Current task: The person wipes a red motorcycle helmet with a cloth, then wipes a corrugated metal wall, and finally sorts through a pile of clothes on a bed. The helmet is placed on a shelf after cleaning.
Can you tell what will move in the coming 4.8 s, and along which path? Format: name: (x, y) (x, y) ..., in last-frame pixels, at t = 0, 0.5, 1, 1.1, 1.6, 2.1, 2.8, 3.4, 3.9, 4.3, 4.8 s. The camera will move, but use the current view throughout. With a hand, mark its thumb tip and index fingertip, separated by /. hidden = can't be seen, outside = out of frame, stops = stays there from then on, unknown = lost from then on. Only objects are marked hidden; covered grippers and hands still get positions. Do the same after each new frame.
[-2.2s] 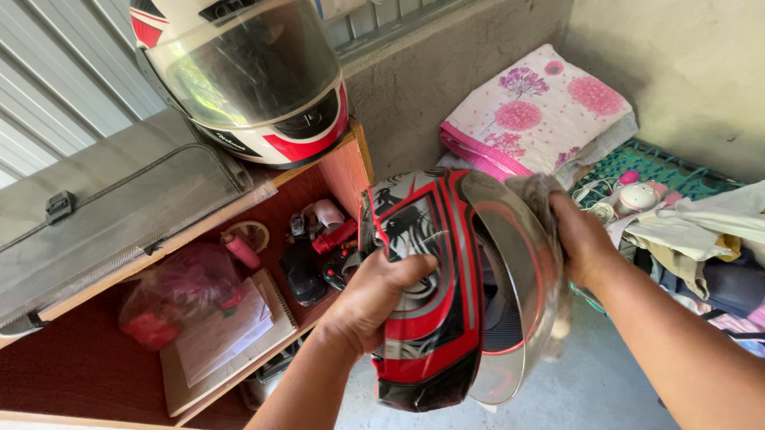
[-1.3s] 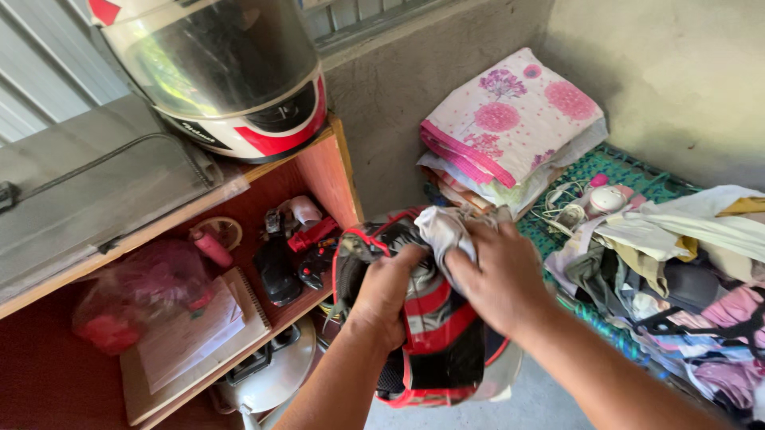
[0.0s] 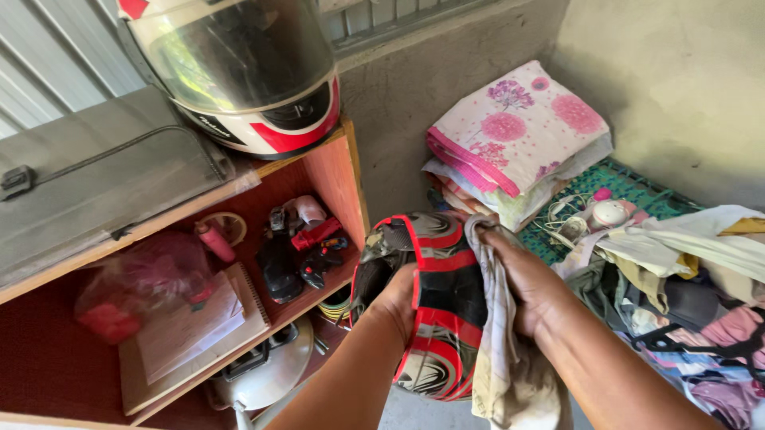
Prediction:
red and black motorcycle helmet: (433, 305) (432, 335) (426, 325) (420, 331) (445, 338) (387, 306) (390, 308) (395, 300) (393, 319) (413, 322) (444, 323)
dirty off-white cloth: (508, 346) (497, 350) (486, 352) (482, 356) (486, 352) (502, 291) (489, 341) (484, 332) (480, 372) (499, 368) (533, 341)
left hand: (446, 259)/(467, 266) (418, 265)/(455, 277) (376, 246)/(413, 270) (384, 240)/(439, 262) (389, 262)/(421, 269) (420, 272)/(428, 269) (398, 270)/(411, 266) (456, 299)/(452, 290) (456, 330)/(448, 317) (465, 309)/(455, 293) (363, 236)/(390, 259)
right hand: (483, 234)/(458, 240) (469, 255)/(453, 263) (462, 266)/(432, 276) (455, 265)/(424, 275) (460, 272)/(448, 298) (525, 231)/(517, 225) (498, 264)/(485, 267) (477, 254)/(488, 281) (452, 273)/(442, 298) (463, 263)/(460, 266) (481, 250)/(479, 254)

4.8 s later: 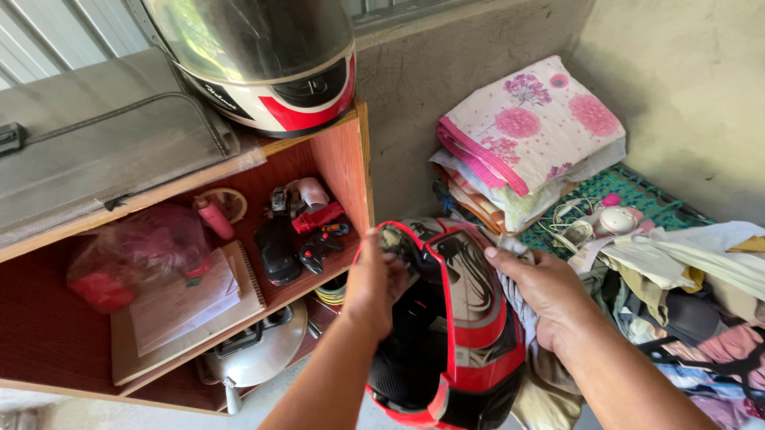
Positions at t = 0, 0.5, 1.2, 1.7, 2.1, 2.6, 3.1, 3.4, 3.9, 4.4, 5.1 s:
red and black motorcycle helmet: (445, 320) (454, 318) (415, 309) (403, 329) (377, 325) (404, 319) (371, 320) (378, 320) (390, 315) (392, 289) (402, 315)
dirty off-white cloth: (535, 346) (530, 303) (549, 232) (516, 293) (457, 249) (528, 301) (470, 277) (495, 303) (513, 300) (519, 330) (521, 252)
left hand: (367, 225)/(393, 251) (377, 226)/(396, 223) (437, 259)/(428, 269) (461, 303)/(442, 310) (454, 322)/(440, 309) (445, 285)/(429, 282) (422, 278)/(416, 271) (438, 284)/(430, 277) (422, 304)/(409, 296) (420, 297)/(413, 275) (397, 281)/(397, 274)
right hand: (490, 250)/(486, 253) (509, 281)/(504, 274) (623, 149)/(577, 163) (453, 216)/(457, 201) (428, 261)/(421, 232) (464, 200)/(457, 205) (462, 280)/(464, 249) (429, 209)/(423, 198) (490, 235)/(476, 254) (506, 241)/(484, 249) (515, 190)/(503, 197)

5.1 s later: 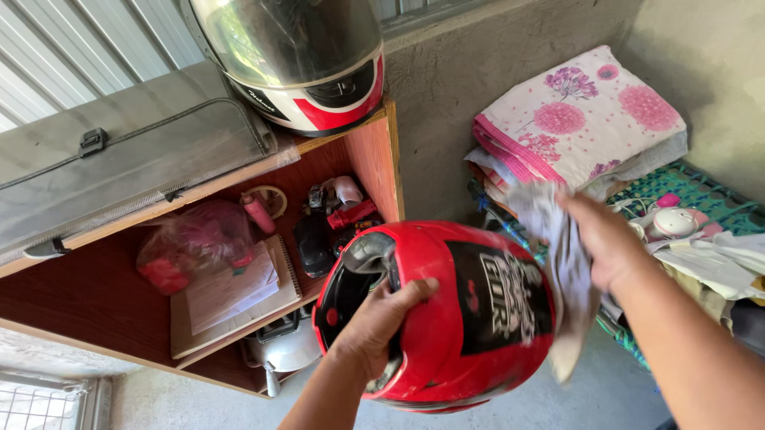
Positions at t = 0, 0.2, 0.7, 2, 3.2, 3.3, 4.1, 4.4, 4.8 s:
red and black motorcycle helmet: (436, 314) (428, 317) (470, 325) (460, 291) (4, 387) outside outside outside outside
dirty off-white cloth: (564, 257) (480, 238) (509, 228) hidden (118, 140) (138, 152) (51, 166) (190, 181) (191, 157)
left hand: (432, 281)/(432, 274) (433, 278)/(428, 274) (431, 253)/(442, 275) (359, 205)/(390, 221) outside outside outside outside outside
right hand: (560, 192)/(546, 199) (485, 207)/(471, 208) (509, 225)/(502, 226) (492, 202)/(472, 200) (64, 89)/(62, 55) (95, 111)/(96, 76) (40, 142)/(22, 122) (133, 124)/(141, 107) (185, 125)/(183, 100)

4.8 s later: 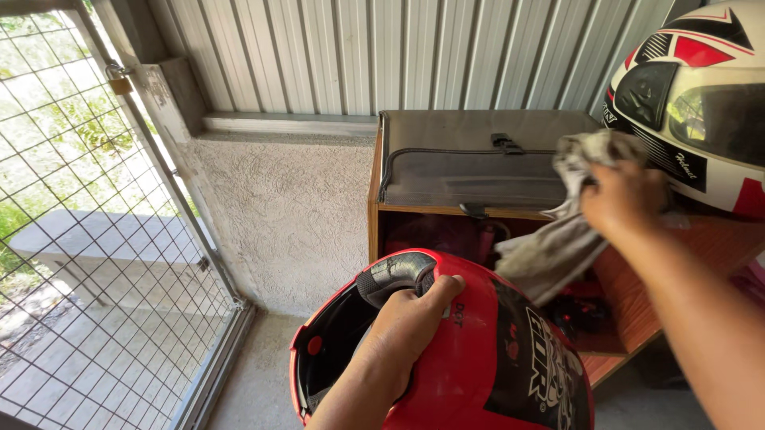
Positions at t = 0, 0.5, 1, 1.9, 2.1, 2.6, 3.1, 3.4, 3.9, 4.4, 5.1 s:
red and black motorcycle helmet: (445, 349) (475, 337) (478, 325) (478, 309) (481, 303) (476, 306) (478, 302) (443, 298) (368, 282) (318, 228) (349, 234)
dirty off-white cloth: (568, 215) (572, 213) (550, 199) (513, 185) (529, 171) (509, 169) (540, 164) (541, 160) (534, 148) (519, 171) (538, 140)
left hand: (453, 282)/(454, 307) (475, 266)/(481, 297) (484, 261)/(483, 288) (484, 250)/(484, 285) (483, 246)/(485, 281) (489, 252)/(490, 286) (459, 244)/(464, 271) (411, 217)/(418, 243) (310, 174)/(318, 198) (298, 95)/(305, 130) (316, 110)/(327, 142)
right hand: (590, 191)/(593, 170) (586, 137)/(586, 122) (512, 140)/(521, 132) (456, 135)/(448, 130) (477, 130)/(470, 124) (436, 140)/(410, 136) (522, 116)/(504, 106) (515, 122)/(523, 113) (558, 60)/(552, 55) (487, 139)/(473, 131) (493, 99)/(502, 98)

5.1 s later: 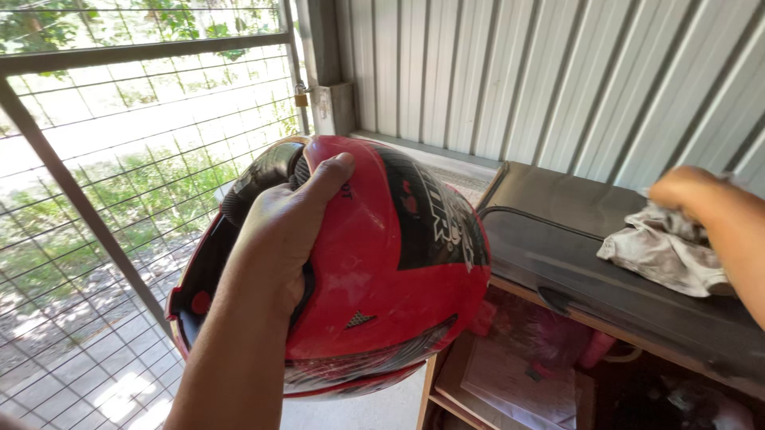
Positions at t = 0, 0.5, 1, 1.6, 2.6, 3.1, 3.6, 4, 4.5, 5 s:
red and black motorcycle helmet: (337, 269) (321, 276) (335, 141) (597, 61) outside (670, 171) (666, 182) (665, 194) (637, 202) (638, 216)
dirty off-white cloth: (667, 248) (535, 217) (427, 352) (501, 307) outside outside outside outside outside outside
left hand: (339, 158)/(355, 185) (285, 152)/(310, 174) (232, 21)/(256, 17) (327, 6)/outside (562, 179)/(622, 169) (500, 193)/(529, 192) (482, 132)/(519, 137) (507, 113)/(494, 107) (549, 115)/(514, 85) (561, 120)/(535, 75)
right hand: (618, 186)/(633, 188) (497, 156)/(492, 161) (443, 263)/(402, 295) (644, 240)/(547, 232) outside outside outside outside outside (707, 77)/outside

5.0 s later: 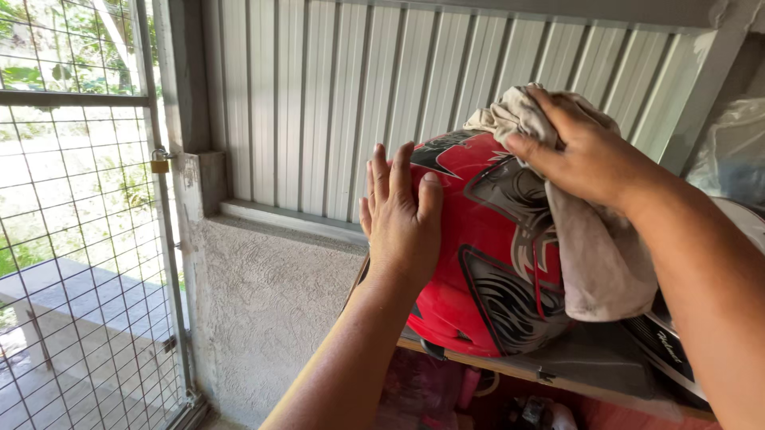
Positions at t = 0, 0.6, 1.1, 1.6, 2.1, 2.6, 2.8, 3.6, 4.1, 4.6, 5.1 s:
red and black motorcycle helmet: (496, 245) (491, 245) (498, 237) (490, 258) (497, 228) (542, 242) (539, 220) (508, 219) (508, 226) (529, 226) (520, 215)
dirty off-white cloth: (580, 209) (522, 192) (602, 219) (547, 185) (590, 207) (495, 191) (411, 245) (328, 240) (354, 249) (363, 215) (377, 255)
left hand: (433, 176)/(409, 143) (435, 176)/(393, 139) (434, 178)/(402, 138) (434, 183)/(396, 141) (440, 177)/(409, 138) (416, 187)/(401, 152) (369, 191)/(343, 162) (399, 209)/(333, 169) (448, 226)/(373, 184) (421, 182)/(391, 152) (429, 255)/(397, 205)
right hand: (517, 146)/(541, 88) (437, 166)/(429, 134) (558, 121)/(557, 101) (449, 166)/(437, 143) (589, 196)/(602, 162) (438, 187)/(435, 148) (398, 164)/(370, 139) (652, 193)/(646, 190) (638, 216)/(614, 214) (662, 234)/(644, 224) (632, 256)/(630, 262)

